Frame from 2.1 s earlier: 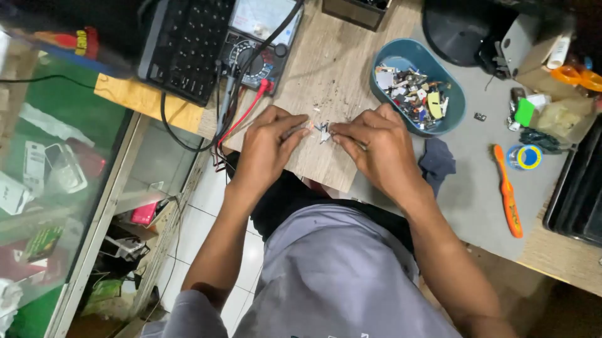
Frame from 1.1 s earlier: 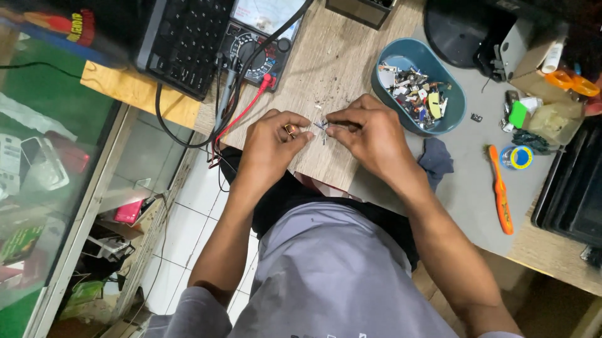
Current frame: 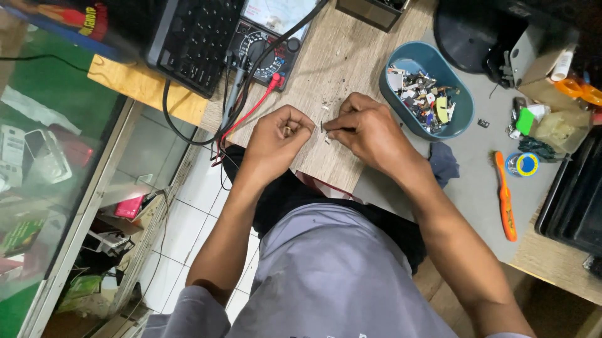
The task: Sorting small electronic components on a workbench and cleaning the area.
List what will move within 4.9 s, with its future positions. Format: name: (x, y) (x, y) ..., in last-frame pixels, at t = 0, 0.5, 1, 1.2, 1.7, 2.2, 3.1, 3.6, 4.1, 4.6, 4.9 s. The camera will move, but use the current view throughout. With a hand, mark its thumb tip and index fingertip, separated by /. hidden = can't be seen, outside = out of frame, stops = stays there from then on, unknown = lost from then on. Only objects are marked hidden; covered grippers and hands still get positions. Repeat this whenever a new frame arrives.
bunch of small metal components: (325, 131) (338, 124) hidden hidden hidden hidden hidden hidden hidden hidden hidden
left hand: (306, 130)/(311, 126) (310, 124)/(314, 120) (362, 87)/(365, 88) (444, 51)/(443, 61) (320, 120)/(331, 114) (319, 135)/(323, 132) (317, 120)/(323, 109) (325, 127)/(331, 121) (325, 131)/(328, 118) (359, 107)/(346, 103) (444, 88)/(440, 80)
right hand: (331, 134)/(327, 130) (345, 123)/(344, 113) (444, 95)/(430, 82) (459, 101)/(440, 87) (366, 132)/(362, 126) (334, 132)/(337, 123) (346, 123)/(343, 119) (373, 122)/(368, 101) (350, 119)/(345, 115) (447, 89)/(424, 79) (470, 98)/(466, 90)

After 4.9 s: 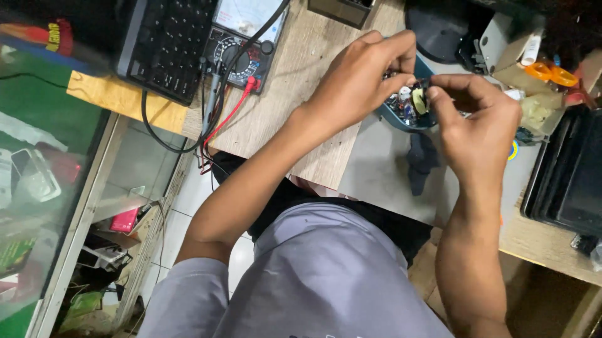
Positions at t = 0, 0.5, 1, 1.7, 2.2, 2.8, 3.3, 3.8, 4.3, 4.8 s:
left hand: (410, 80)/(402, 72) (293, 129)/(298, 125) (301, 127)/(299, 125) (300, 115)/(294, 105) (364, 84)/(365, 77) (299, 128)/(299, 129) (303, 111)/(299, 109) (372, 77)/(377, 67) (301, 141)/(304, 135) (300, 142)/(307, 143)
right hand: (436, 88)/(432, 81) (322, 123)/(319, 119) (334, 114)/(330, 106) (328, 122)/(332, 117) (412, 99)/(414, 94) (321, 137)/(326, 134) (328, 139)/(325, 137) (333, 144)/(334, 142) (351, 125)/(353, 122) (329, 142)/(325, 142)

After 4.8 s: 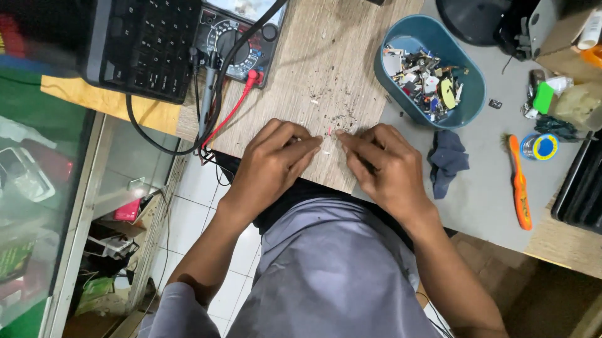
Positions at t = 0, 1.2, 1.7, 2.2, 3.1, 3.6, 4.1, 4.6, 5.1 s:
left hand: (313, 146)/(321, 147) (294, 130)/(287, 125) (300, 128)/(293, 124) (467, 79)/(460, 69) (321, 126)/(326, 113) (333, 119)/(334, 111) (325, 116)/(323, 115) (320, 134)/(308, 123) (306, 132)/(307, 119)
right hand: (345, 145)/(340, 144) (352, 131)/(353, 123) (441, 97)/(439, 84) (444, 132)/(444, 130) (357, 139)/(348, 125) (366, 133)/(362, 120) (362, 131)/(360, 121) (343, 125)/(344, 125) (353, 127)/(348, 121)

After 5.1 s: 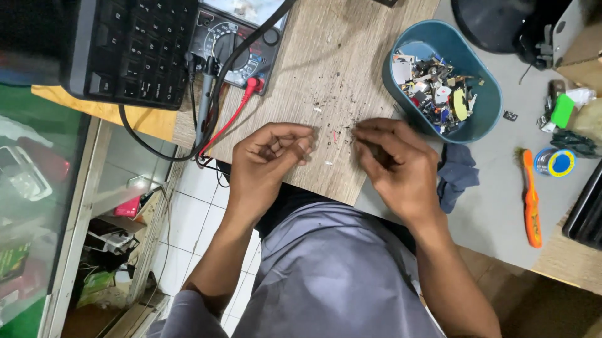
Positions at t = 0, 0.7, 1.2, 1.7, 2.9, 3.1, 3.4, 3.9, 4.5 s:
left hand: (307, 146)/(308, 132) (307, 145)/(310, 135) (312, 146)/(311, 130) (335, 127)/(332, 117) (385, 99)/(395, 90) (409, 69)/(425, 41) (295, 126)/(302, 113) (308, 161)/(309, 138) (318, 165)/(311, 138)
right hand: (357, 142)/(351, 136) (377, 145)/(380, 140) (386, 141)/(390, 144) (396, 133)/(399, 116) (386, 136)/(386, 125) (382, 140)/(383, 131) (382, 158)/(388, 154) (431, 116)/(433, 114) (372, 153)/(358, 132)

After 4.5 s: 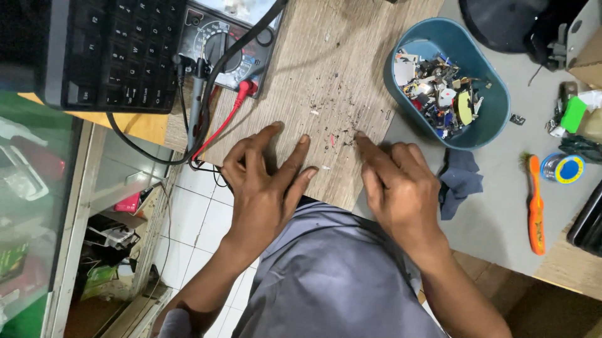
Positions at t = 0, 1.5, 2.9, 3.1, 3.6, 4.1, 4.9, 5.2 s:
teal oval plastic tub of parts: (447, 84) (447, 84) (447, 84) (447, 84) (447, 84) (447, 84) (445, 73) (449, 66)
left hand: (316, 170)/(309, 142) (240, 218)/(240, 181) (294, 186)/(301, 168) (253, 196)/(254, 180) (261, 208)/(273, 198) (175, 217)/(220, 112) (317, 178)/(279, 141) (322, 176)/(283, 137)
right hand: (372, 158)/(358, 135) (399, 149)/(390, 137) (341, 159)/(342, 158) (350, 155)/(352, 157) (353, 147)/(354, 148) (327, 176)/(333, 132) (423, 131)/(513, 12) (429, 123)/(507, 23)

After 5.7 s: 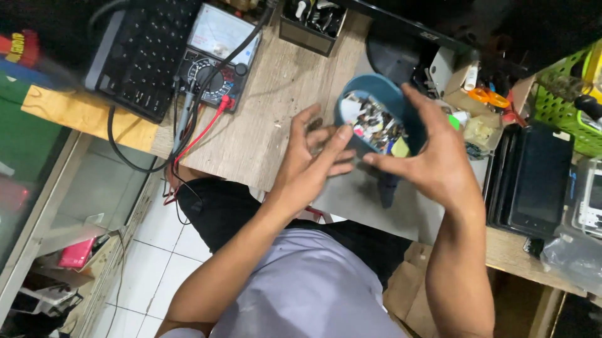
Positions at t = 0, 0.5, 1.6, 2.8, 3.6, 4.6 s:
teal oval plastic tub of parts: (379, 118) (283, 178) (242, 210) (246, 198) (257, 192) (254, 174)
dark blue cloth: (387, 188) (391, 169) hidden (335, 144) (356, 102) (386, 186)
left hand: (344, 134)/(319, 106) (252, 194)/(230, 167) (202, 224)/(191, 198) (209, 211)/(199, 183) (219, 204)/(208, 175) (216, 187)/(205, 158)
right hand: (368, 161)/(405, 85) (390, 180)/(386, 158) (363, 52)/(354, 48) (352, 161)/(333, 152) (359, 113)/(354, 95) (396, 196)/(396, 180)

